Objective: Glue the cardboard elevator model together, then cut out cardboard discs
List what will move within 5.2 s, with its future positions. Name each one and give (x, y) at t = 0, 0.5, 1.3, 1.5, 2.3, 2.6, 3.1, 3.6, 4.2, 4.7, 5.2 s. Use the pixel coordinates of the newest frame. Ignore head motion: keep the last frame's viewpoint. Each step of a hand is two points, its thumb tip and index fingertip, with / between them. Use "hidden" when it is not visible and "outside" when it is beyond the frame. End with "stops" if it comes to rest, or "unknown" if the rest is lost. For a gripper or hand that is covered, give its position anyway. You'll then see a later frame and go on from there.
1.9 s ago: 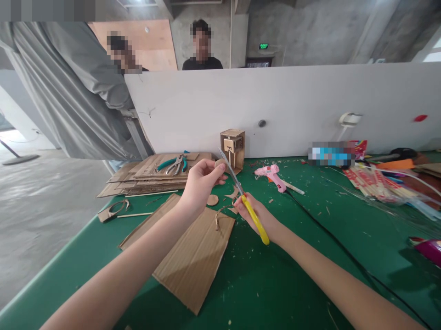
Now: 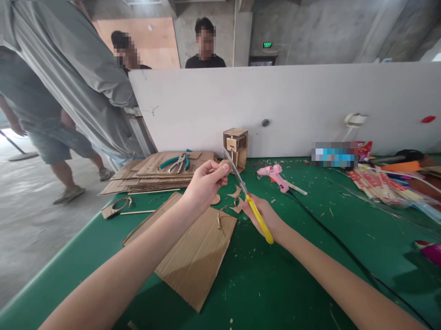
left hand: (232, 166)/(218, 174) (234, 169)/(221, 174) (229, 163)/(221, 169) (230, 165)/(222, 169) (227, 166)/(226, 171) (228, 166)/(226, 171) (233, 169)/(228, 174) (228, 164)/(224, 170) stops

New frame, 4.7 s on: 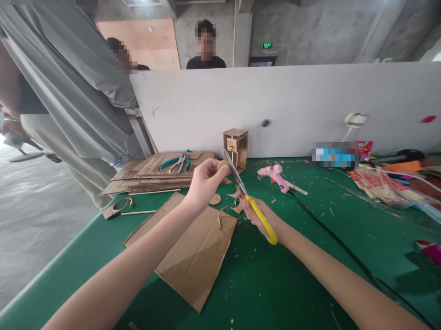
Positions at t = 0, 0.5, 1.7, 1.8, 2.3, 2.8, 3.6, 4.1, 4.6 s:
larger cardboard disc: (224, 168) (224, 167) (218, 160) (217, 161) (218, 164) stops
left hand: (230, 166)/(225, 172) (229, 166)/(224, 172) (223, 162)/(216, 169) (223, 161)/(216, 170) (224, 164)/(220, 171) (224, 166)/(221, 171) (224, 163)/(221, 160) (223, 164)/(218, 166) (222, 168)/(217, 160)
right hand: (240, 201)/(243, 212) (237, 203)/(243, 212) (236, 204)/(242, 211) (236, 204)/(242, 211) (237, 203)/(241, 211) (236, 204)/(241, 210) (241, 195)/(249, 207) (247, 199)/(261, 204) (240, 202)/(241, 202)

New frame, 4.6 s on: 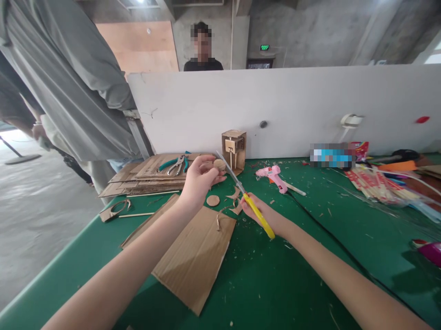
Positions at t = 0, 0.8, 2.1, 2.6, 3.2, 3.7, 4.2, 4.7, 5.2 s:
larger cardboard disc: (219, 165) (218, 165) (219, 168) (218, 167) (220, 168) (218, 168) (220, 173) (211, 160) (218, 167)
left hand: (220, 170)/(215, 161) (225, 166)/(219, 168) (226, 166)/(224, 171) (226, 167)/(223, 171) (226, 168)/(223, 170) (223, 169)/(220, 172) (227, 176)/(223, 179) (217, 161)/(216, 168) (222, 169)/(215, 168)

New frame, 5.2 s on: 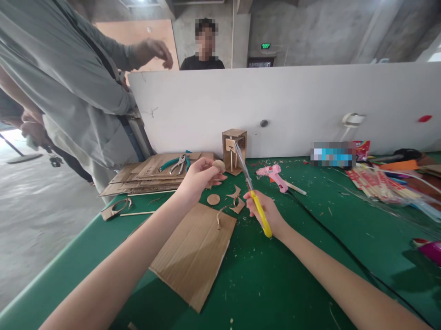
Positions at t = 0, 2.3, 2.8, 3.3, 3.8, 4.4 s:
larger cardboard disc: (218, 166) (208, 192) (215, 187) (223, 182) (234, 218) (234, 222)
flat cardboard sheet: (189, 250) (189, 250) (183, 236) (245, 274) (233, 279) (233, 279)
thin wooden stick: (136, 214) (136, 214) (136, 214) (136, 214) (136, 214) (166, 206)
left hand: (222, 168)/(216, 167) (364, 301)/(368, 292) (227, 293)/(227, 252) (235, 271)/(247, 255) (168, 235)/(173, 227) (188, 203)/(177, 210)
right hand: (244, 198)/(245, 201) (226, 199)/(218, 194) (210, 196)/(209, 194) (222, 188)/(221, 182) (238, 225)/(232, 219) (236, 231)/(236, 224)

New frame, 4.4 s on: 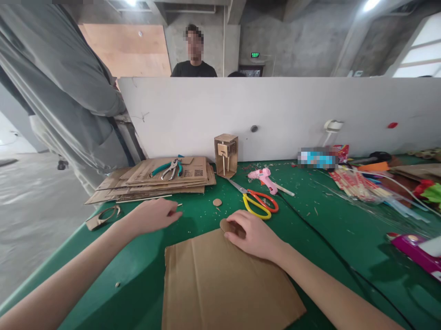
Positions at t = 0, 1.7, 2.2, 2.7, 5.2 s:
larger cardboard disc: (227, 225) (228, 224) (226, 225) (227, 224) (237, 231)
thin wooden stick: (158, 212) (132, 218) (132, 218) (142, 212) hidden
right hand: (229, 234)/(229, 227) (227, 231)/(227, 225) (226, 232)/(227, 225) (226, 232)/(227, 226) (250, 212)/(240, 214)

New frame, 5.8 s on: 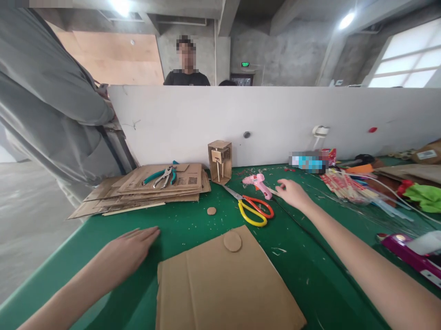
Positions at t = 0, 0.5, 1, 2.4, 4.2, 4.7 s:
larger cardboard disc: (232, 241) (232, 241) (232, 241) (214, 253) hidden (212, 256)
flat cardboard sheet: (223, 284) (223, 284) (231, 286) (156, 299) stops
white pen: (273, 192) (282, 183) (246, 196) (249, 229) (204, 218) (208, 215)
right hand: (278, 187)/(277, 184) (290, 189)/(289, 189) (246, 203)/(242, 205) (228, 238)/(230, 237) (197, 233)/(205, 232) (203, 229)/(208, 229)

